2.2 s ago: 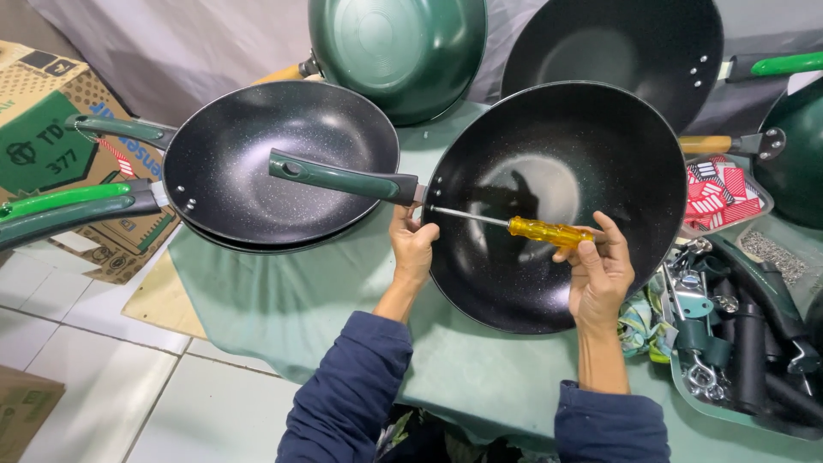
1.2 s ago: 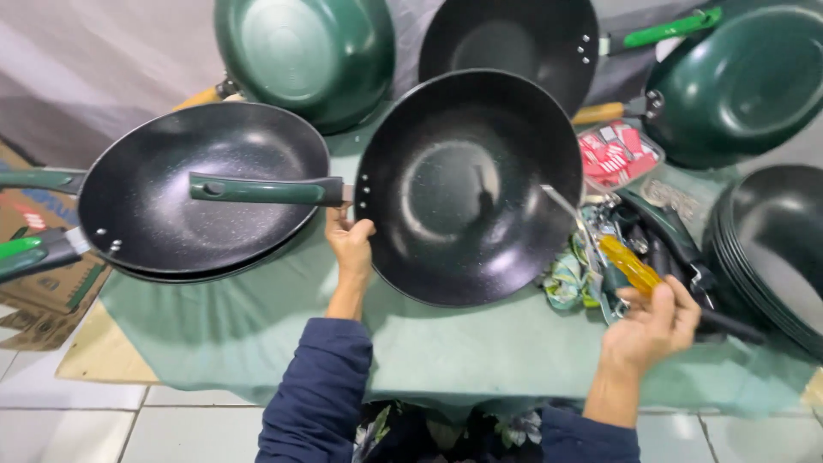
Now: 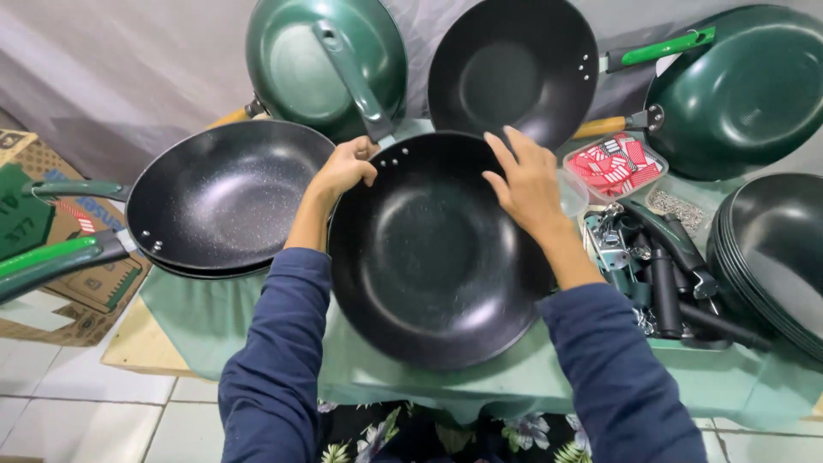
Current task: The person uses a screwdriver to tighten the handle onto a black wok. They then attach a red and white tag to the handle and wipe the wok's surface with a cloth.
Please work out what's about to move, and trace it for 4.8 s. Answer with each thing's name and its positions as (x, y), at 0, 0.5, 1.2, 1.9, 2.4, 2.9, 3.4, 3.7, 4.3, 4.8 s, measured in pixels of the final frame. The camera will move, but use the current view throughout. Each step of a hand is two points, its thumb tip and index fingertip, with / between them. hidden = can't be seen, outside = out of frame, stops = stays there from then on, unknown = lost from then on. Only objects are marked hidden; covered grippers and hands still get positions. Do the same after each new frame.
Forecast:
black speckled wok with dark green handle: (440, 250) (460, 281) (443, 229) (451, 223) (448, 210) stops
red and white striped tag: hidden hidden hidden hidden hidden hidden hidden hidden (602, 159) (583, 201)
left hand: (371, 182)/(380, 159) (390, 180)/(409, 170) (386, 240)/(402, 229) (452, 234)/(474, 231) (445, 234)/(458, 228) (555, 207)/(569, 203) (588, 188)/(595, 189) (590, 182)/(596, 179) (603, 159)/(601, 158) (579, 177)/(581, 177)
right hand: (485, 169)/(488, 135) (517, 197)/(520, 201) (521, 267)/(542, 239) (486, 294)/(494, 296) (482, 281)/(483, 273) (640, 201)/(631, 194) (606, 189)/(599, 175) (614, 177)/(620, 159) (677, 214)/(683, 215) (693, 204)/(693, 208)

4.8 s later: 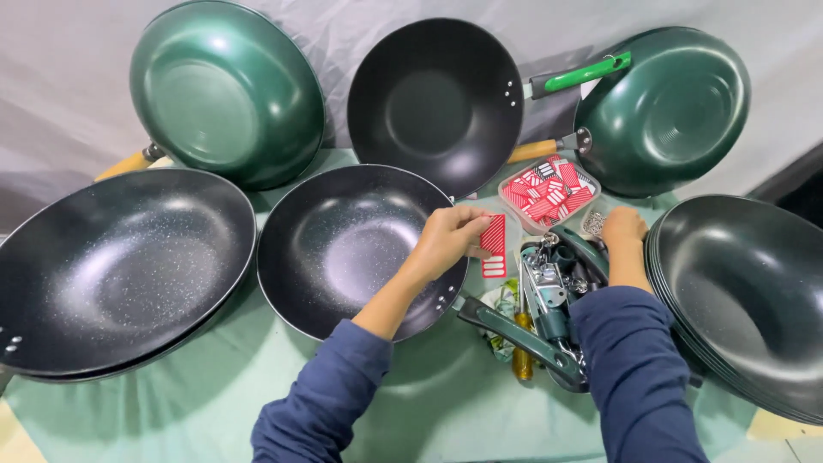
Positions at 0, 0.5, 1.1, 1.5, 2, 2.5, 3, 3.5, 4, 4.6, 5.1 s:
red and white striped tag: (492, 246) (444, 320) (420, 428) (424, 420) (428, 405) (429, 405) (409, 422) (402, 429) (411, 432) (490, 419) (517, 380)
small metal ball chain: hidden (586, 203) (433, 382) (441, 384) (425, 396) (428, 398) (417, 390) (403, 401) (418, 392) (506, 385) (531, 383)
left hand: (485, 222)/(490, 219) (439, 290)/(443, 302) (408, 404)/(418, 377) (418, 400)/(423, 395) (420, 404)/(418, 397) (424, 405)/(427, 402) (406, 395)/(410, 370) (402, 400)/(416, 385) (414, 398)/(424, 382) (499, 390)/(500, 386) (511, 369)/(509, 367)
right hand: (617, 221)/(618, 224) (590, 199)/(586, 200) (444, 377)/(439, 372) (457, 379)/(455, 375) (429, 396)/(416, 385) (436, 390)/(423, 382) (420, 398)/(422, 390) (407, 402)/(406, 395) (419, 395)/(418, 390) (509, 390)/(507, 383) (542, 389)/(538, 387)

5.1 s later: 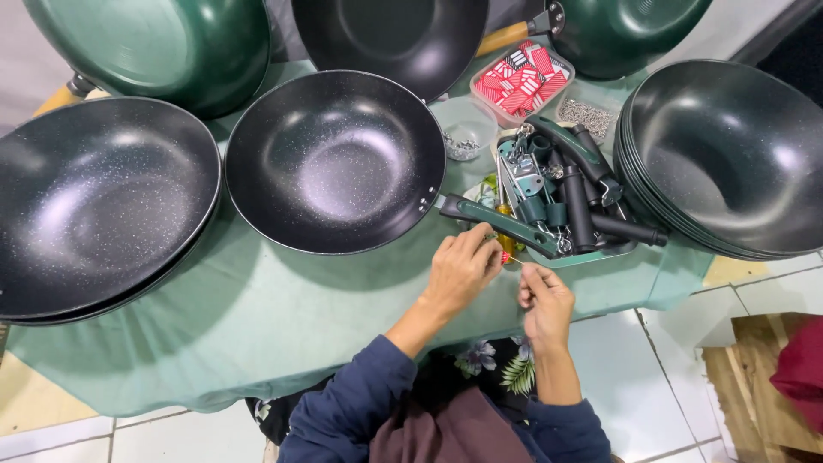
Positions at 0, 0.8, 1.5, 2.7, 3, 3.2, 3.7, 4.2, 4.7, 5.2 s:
red and white striped tag: (503, 258) (487, 275) (489, 291) (506, 276) hidden hidden hidden hidden hidden hidden
left hand: (497, 249)/(495, 247) (516, 233)/(508, 233) (499, 271)/(499, 262) (511, 267)/(507, 261) (515, 264)/(509, 258) (515, 266)/(507, 259) (511, 267)/(506, 260) (519, 277)/(515, 268) (505, 278)/(510, 273) (499, 282)/(509, 267)
right hand: (527, 267)/(524, 266) (531, 253)/(533, 249) (521, 282)/(524, 276) (533, 266)/(534, 264) (530, 262)/(529, 259) (528, 262)/(528, 262) (527, 263)/(532, 266) (536, 278)/(537, 276) (536, 278)/(534, 282) (536, 275)/(531, 268)

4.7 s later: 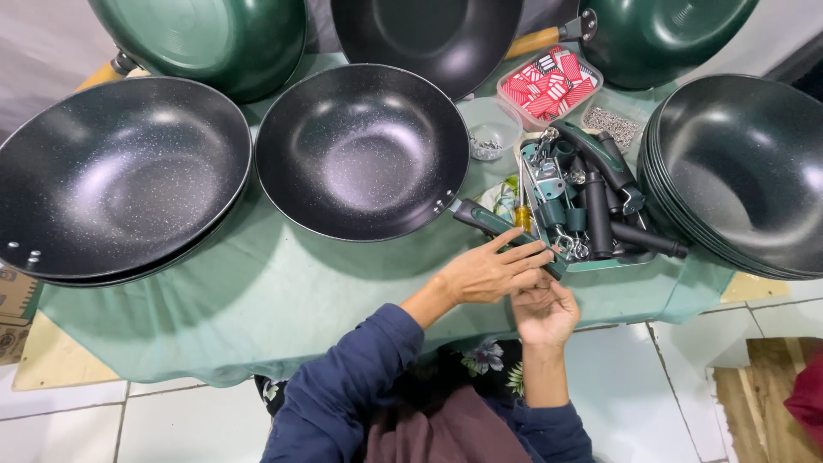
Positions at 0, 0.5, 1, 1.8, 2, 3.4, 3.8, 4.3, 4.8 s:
red and white striped tag: hidden hidden hidden hidden (510, 282) (531, 285) (530, 288) (529, 293) (528, 297)
left hand: (527, 279)/(531, 274) (521, 283)/(531, 269) (528, 278)/(538, 268) (525, 265)/(538, 265) (526, 264)/(539, 264) (532, 262)/(547, 255) (536, 262)/(556, 238) (536, 257)/(560, 231) (536, 260)/(559, 227)
right hand: (556, 283)/(554, 286) (556, 279)/(551, 272) (555, 266)/(548, 265) (576, 274)/(594, 259) (553, 259)/(556, 247) (544, 263)/(547, 262) stops

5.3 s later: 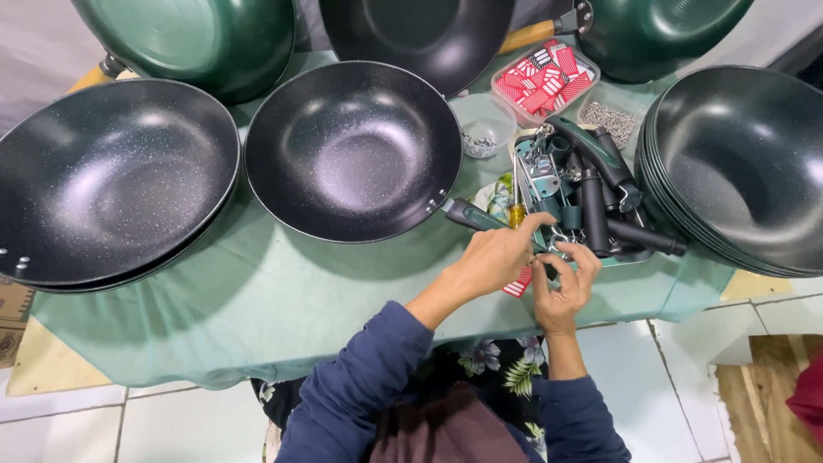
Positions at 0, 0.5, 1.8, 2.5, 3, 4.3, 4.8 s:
red and white striped tag: (518, 282) (519, 278) (520, 275) hidden hidden (517, 278) (486, 314)
left hand: (523, 258)/(547, 219) (523, 255)/(545, 220) (525, 254)/(546, 219) (525, 252)/(553, 215) (533, 247)/(558, 219) (435, 239)/(436, 230) (453, 260)/(461, 255)
right hand: (535, 256)/(540, 255) (535, 256)/(539, 256) (535, 252)/(541, 251) (539, 250)/(545, 250) (544, 248)/(545, 248) (505, 216)/(503, 213) (466, 264)/(461, 246)

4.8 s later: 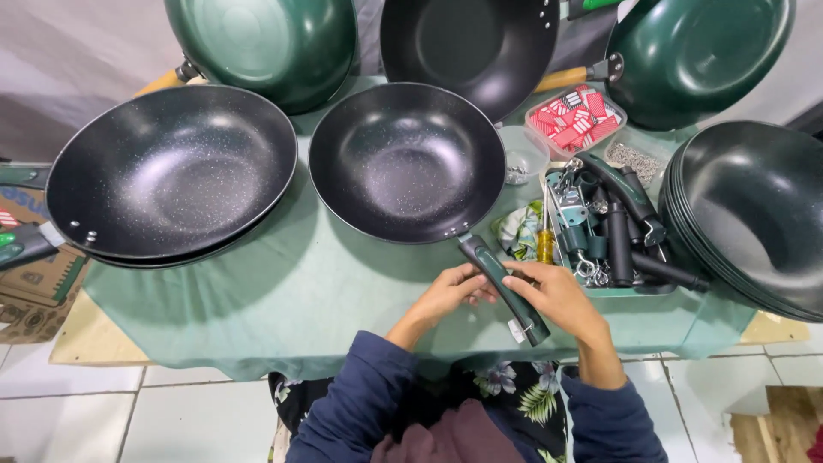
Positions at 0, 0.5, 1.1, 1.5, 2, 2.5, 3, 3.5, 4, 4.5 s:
black speckled wok with dark green handle: (408, 163) (401, 168) (401, 169) (402, 171) (404, 169) (390, 167) (363, 157) (367, 155) (409, 143) (422, 147)
red and white striped tag: (517, 329) (550, 309) (552, 301) (552, 303) (551, 297) (560, 290) (565, 294) (570, 298) (576, 302) hidden
green floral cloth: (521, 233) (521, 233) (531, 236) (553, 207) (610, 227) (585, 229) (574, 202) (584, 207) (569, 246) (572, 247)
left hand: (486, 276)/(493, 273) (454, 263)/(460, 258) (412, 252)/(416, 271) (355, 211)/(367, 226) (382, 257)/(382, 247) (387, 273)/(378, 252) (375, 274)/(365, 258) (374, 275)/(368, 259) (384, 256)/(382, 238) (388, 253)/(385, 232)
right hand: (502, 279)/(497, 262) (537, 239)/(531, 239) (526, 234)/(526, 221) (564, 202)/(567, 191) (637, 213)/(648, 184) (611, 220)/(621, 195) (565, 186)/(567, 179) (572, 198)/(582, 183) (539, 235)/(560, 203) (548, 245)/(547, 224)

